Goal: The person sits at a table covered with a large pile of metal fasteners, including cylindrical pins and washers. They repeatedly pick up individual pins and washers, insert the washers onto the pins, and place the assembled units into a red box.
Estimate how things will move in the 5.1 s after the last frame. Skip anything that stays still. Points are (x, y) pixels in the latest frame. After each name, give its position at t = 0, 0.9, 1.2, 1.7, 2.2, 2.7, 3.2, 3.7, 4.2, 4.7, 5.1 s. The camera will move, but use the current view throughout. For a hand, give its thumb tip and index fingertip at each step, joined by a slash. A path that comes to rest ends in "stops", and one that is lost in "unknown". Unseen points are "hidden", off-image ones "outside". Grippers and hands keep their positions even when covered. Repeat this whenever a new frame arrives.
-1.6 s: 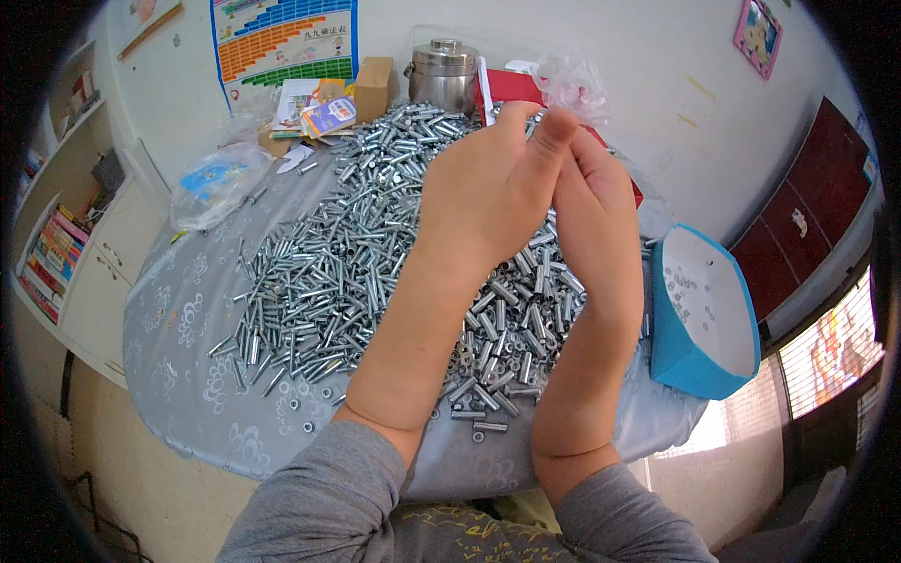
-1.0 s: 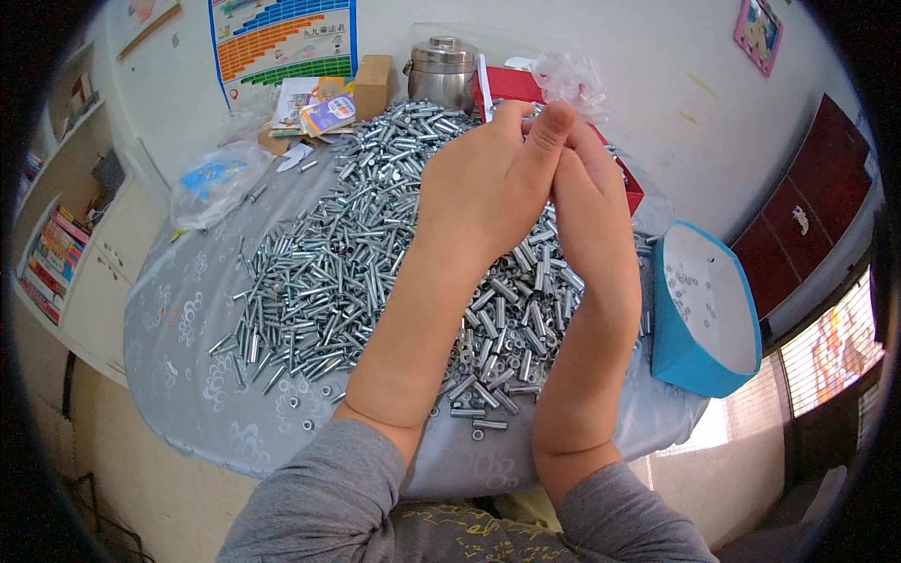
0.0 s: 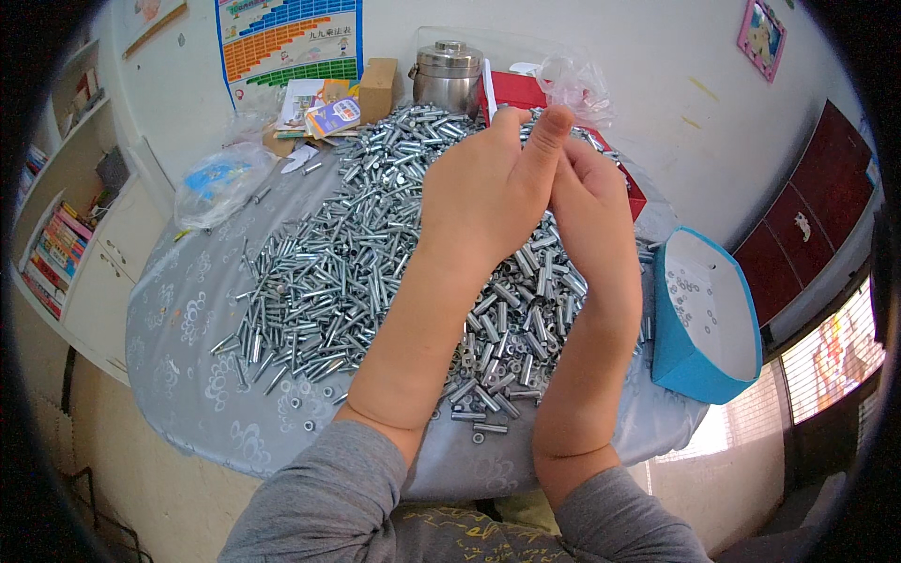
left hand: (555, 104)/(529, 147) (565, 111)/(510, 141) (550, 109)/(502, 135) (550, 109)/(499, 136) (559, 118)/(498, 151) (533, 106)/(488, 161) (501, 94)/(441, 109) (475, 77)/(456, 106) (437, 69)/(439, 100) (452, 74)/(451, 96) (472, 79)/(459, 98)
right hand: (553, 157)/(533, 156) (592, 145)/(606, 144) (541, 134)/(522, 149) (563, 138)/(551, 148) (525, 177)/(514, 188) (548, 178)/(549, 173) (567, 161)/(589, 153) (604, 137)/(611, 131) (555, 174)/(546, 159) (538, 180)/(546, 173) (532, 178)/(546, 174)

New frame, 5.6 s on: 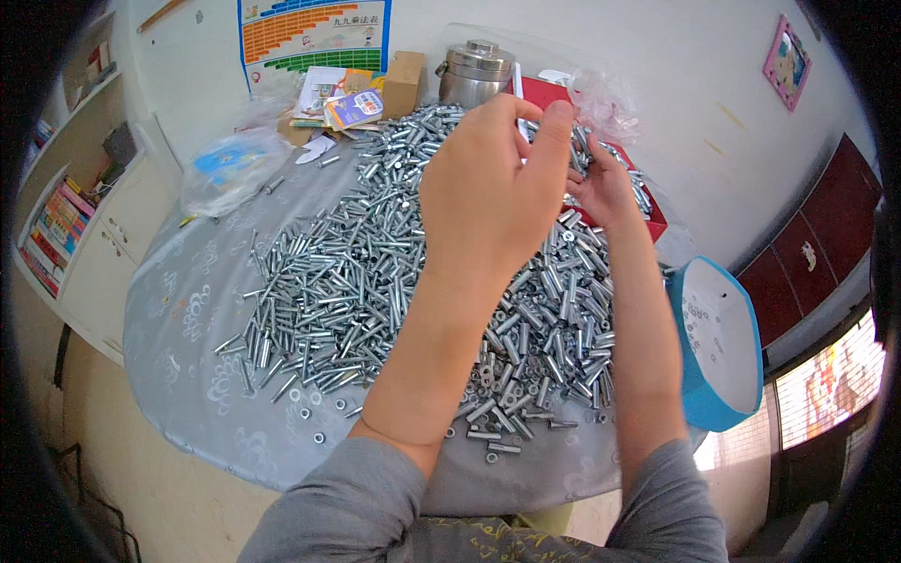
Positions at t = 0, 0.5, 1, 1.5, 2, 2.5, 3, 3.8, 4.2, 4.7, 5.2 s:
bunch of silver sleeve bolts: (579, 151) (578, 160) (583, 168) (571, 180) (604, 185) (592, 192) (617, 182) (626, 207) (632, 199) (646, 192) (647, 196)
silver sleeve bolt: hidden hidden hidden (506, 145) (524, 147) (544, 160) hidden hidden hidden hidden hidden
left hand: (552, 109)/(524, 127) (577, 122)/(557, 158) (553, 112)/(565, 148) (424, 116)/(512, 127) (464, 103)/(544, 129) (493, 88)/(556, 108) (607, 143)/(551, 99) (615, 158)/(562, 112) (633, 168)/(576, 121) (628, 165)/(577, 123) (616, 157)/(570, 123)
right hand: (589, 133)/(573, 145) (589, 148)/(555, 144) (567, 145)/(538, 140) (590, 145)/(556, 148) (613, 149)/(596, 169) (608, 143)/(583, 167) (580, 159)/(571, 176) (602, 169)/(592, 204) (599, 180)/(592, 209) (607, 169)/(595, 204) (609, 170)/(596, 200)

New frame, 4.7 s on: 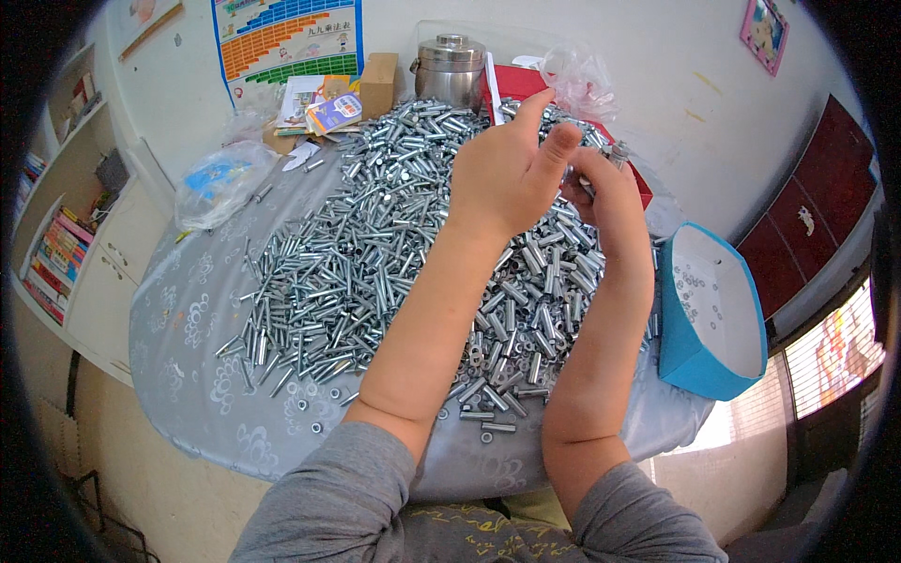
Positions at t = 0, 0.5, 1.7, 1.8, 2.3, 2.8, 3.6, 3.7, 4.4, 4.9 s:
left hand: (581, 127)/(538, 99) (569, 121)/(531, 99) (567, 122)/(535, 106) (569, 123)/(536, 107) (569, 125)/(539, 112) (574, 132)/(539, 115) (562, 122)/(535, 111) (557, 119)/(537, 114) (563, 121)/(536, 111) (569, 126)/(546, 116)
right hand: (569, 138)/(563, 174) (572, 138)/(563, 169) (569, 146)/(556, 167) (563, 143)/(550, 171) (564, 154)/(558, 173) (566, 148)/(562, 178) (568, 154)/(559, 173) (568, 159)/(558, 170) (573, 149)/(568, 171) (567, 145)/(568, 175)

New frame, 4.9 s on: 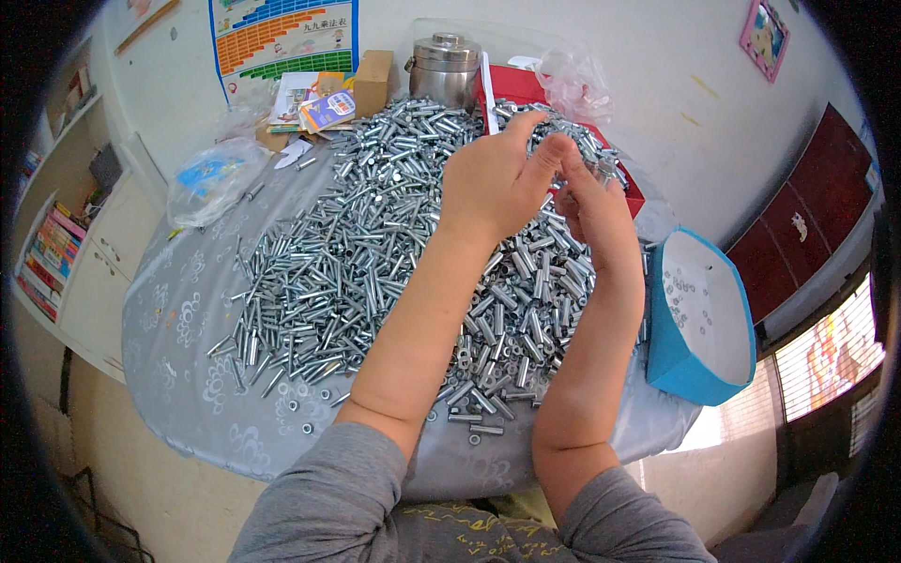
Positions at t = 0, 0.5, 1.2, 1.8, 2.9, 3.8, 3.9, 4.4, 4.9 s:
bunch of silver sleeve bolts: (604, 167) (607, 169) (610, 170) (612, 166) (580, 176) (587, 181) (591, 181) (624, 180) (620, 171)
left hand: (564, 135)/(542, 121) (557, 127)/(530, 116) (559, 127)/(533, 116) (564, 136)/(539, 124) (564, 131)/(540, 120) (568, 138)/(534, 135) (573, 144)/(535, 144) (486, 124)/(427, 132) (524, 108)/(526, 146)
right hand: (561, 152)/(561, 182) (562, 150)/(549, 174) (557, 156)/(556, 176) (560, 155)/(557, 176) (536, 167)/(534, 182) (537, 175)/(541, 180) (545, 180)/(548, 184) (587, 159)/(587, 174) (585, 143)/(575, 170)

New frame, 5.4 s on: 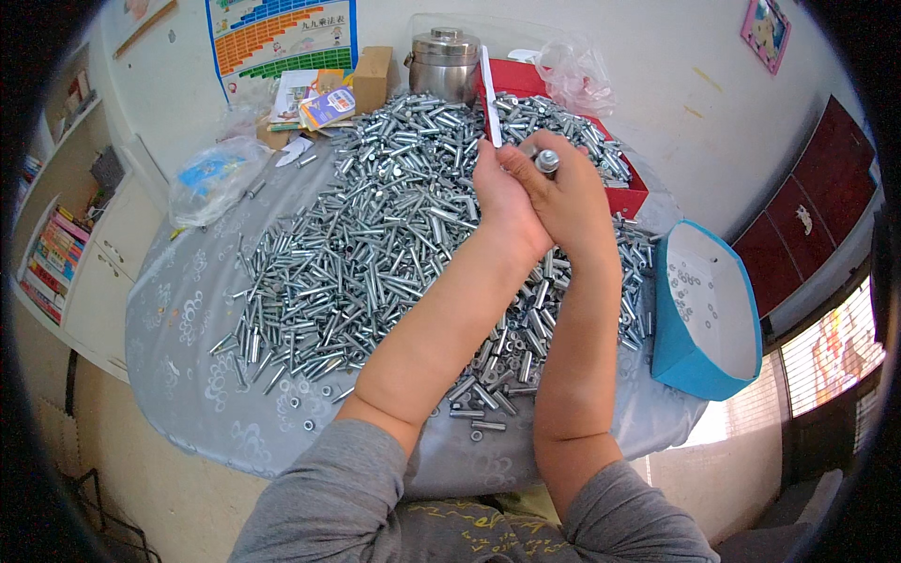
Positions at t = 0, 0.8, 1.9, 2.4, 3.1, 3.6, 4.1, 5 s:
bunch of silver sleeve bolts: (570, 164) (504, 170) (388, 178) (345, 139) (342, 115) (159, 78) (185, 153) (345, 142)
left hand: (484, 138)/(560, 133) (484, 154)/(512, 144) (359, 143)/(395, 193) (302, 86)/(360, 152) (284, 54)/(363, 119) (128, 43)/(179, 79) (146, 101)/(205, 157) (264, 88)/(370, 145)
right hand: (500, 152)/(527, 156) (568, 111)/(561, 118) (614, 135)/(610, 132) (572, 127)/(546, 142) (555, 125)/(560, 126) (373, 391)/(355, 369) (425, 279)/(447, 230) (571, 131)/(543, 150)

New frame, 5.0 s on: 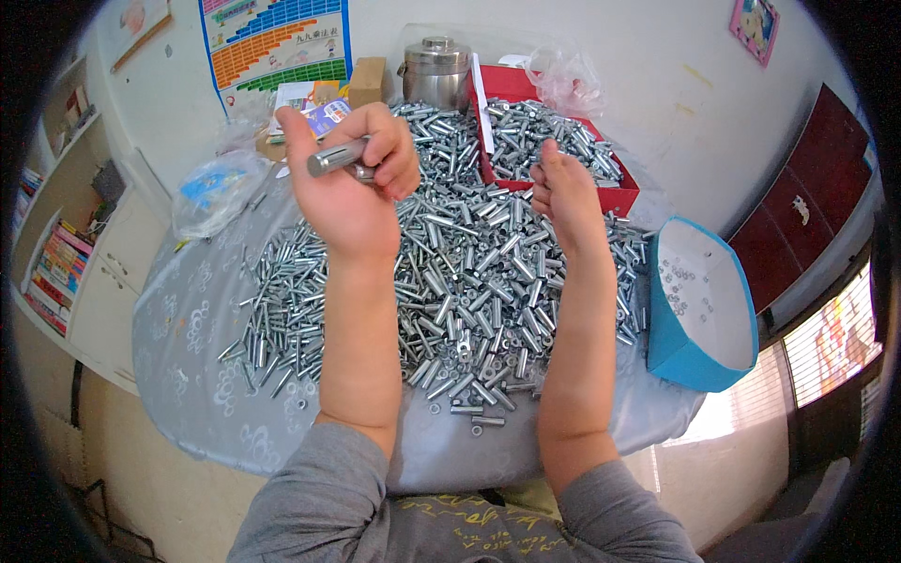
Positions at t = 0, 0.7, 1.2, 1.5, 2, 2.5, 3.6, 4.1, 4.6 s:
bunch of silver sleeve bolts: (342, 159) (379, 153) (390, 153) (392, 153) (391, 153) (393, 155) (408, 157) stops
left hand: (266, 112)/(364, 161) (302, 99)/(395, 158) (320, 95)/(407, 160) (320, 95)/(408, 161) (326, 95)/(405, 159) (326, 93)/(410, 160) (326, 94)/(424, 165) stops
right hand: (555, 135)/(530, 155) (553, 135)/(542, 155) (529, 152)/(535, 162) (530, 153)/(546, 156) (538, 144)/(552, 153) (544, 143)/(568, 149) (537, 151)/(523, 160) (531, 170)/(517, 159) (529, 160)/(506, 162)

